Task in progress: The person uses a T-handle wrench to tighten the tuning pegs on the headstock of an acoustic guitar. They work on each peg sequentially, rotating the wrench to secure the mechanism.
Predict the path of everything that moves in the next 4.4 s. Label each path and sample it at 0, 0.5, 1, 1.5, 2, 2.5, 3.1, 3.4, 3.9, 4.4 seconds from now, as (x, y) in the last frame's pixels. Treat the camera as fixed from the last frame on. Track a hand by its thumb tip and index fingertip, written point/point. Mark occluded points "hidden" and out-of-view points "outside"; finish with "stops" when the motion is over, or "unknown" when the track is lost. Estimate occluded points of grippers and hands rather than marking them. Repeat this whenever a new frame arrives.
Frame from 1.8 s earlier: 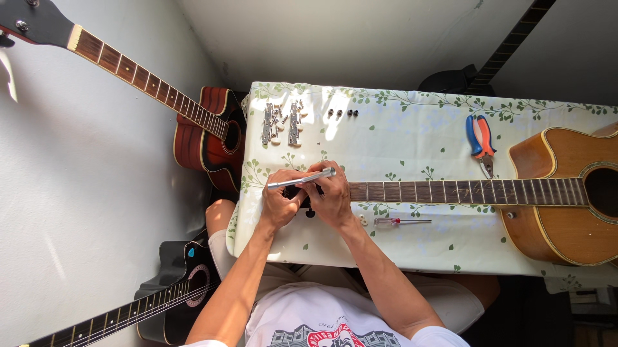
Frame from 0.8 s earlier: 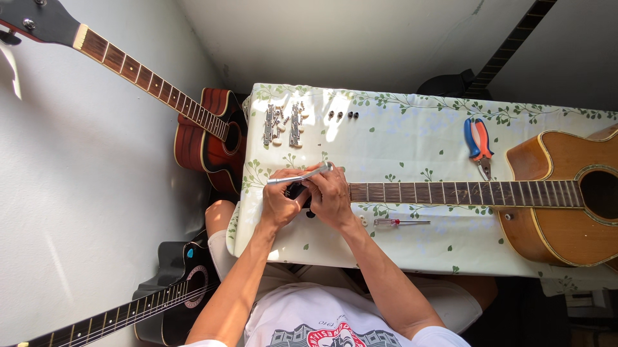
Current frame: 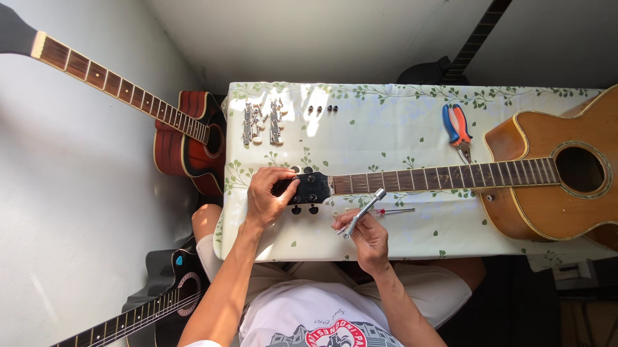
silver three-way socket wrench: (362, 213) (357, 213) (356, 211) (357, 213) (357, 212) (360, 212) (362, 211) (364, 212) (359, 217) (319, 187)
small black tuner bushing: hidden hidden (300, 169) (311, 176) (321, 145) (332, 132) (343, 118) (349, 111) (341, 111) (341, 111)
left hand: (298, 180)/(295, 176) (303, 175)/(298, 173) (300, 173)/(297, 164) (313, 180)/(310, 171) (321, 149)/(322, 143) (330, 152)/(330, 142) (335, 142)/(334, 137) (347, 114)/(348, 110) (307, 131)/(309, 122) (270, 190)/(267, 181)
right hand: (348, 223)/(342, 224) (344, 222)/(338, 222) (348, 222)/(341, 219) (349, 223)/(342, 220) (347, 222)/(342, 220) (351, 221)/(345, 222) (353, 222)/(348, 222) (352, 222)/(347, 221) (346, 224)/(348, 223) (313, 191)/(304, 185)

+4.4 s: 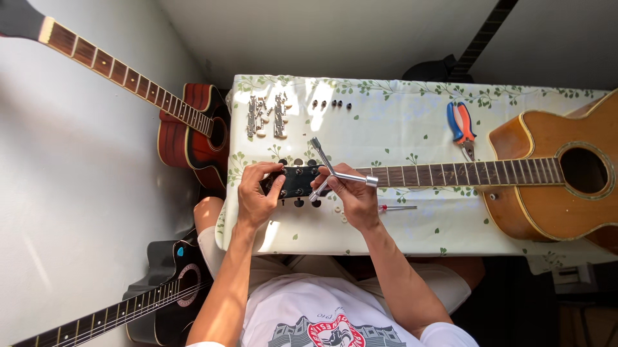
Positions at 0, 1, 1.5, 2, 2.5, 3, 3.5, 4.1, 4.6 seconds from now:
silver three-way socket wrench: (333, 174) (279, 158) (275, 165) (276, 162) (273, 158) stops
right hand: (327, 179)/(319, 172) (281, 164)/(278, 162) (276, 170)/(270, 170) (290, 167)/(273, 169) (278, 175)/(268, 170) (288, 167)/(272, 164) (281, 166)/(270, 168) (287, 161)/(275, 168) (285, 153)/(276, 162)

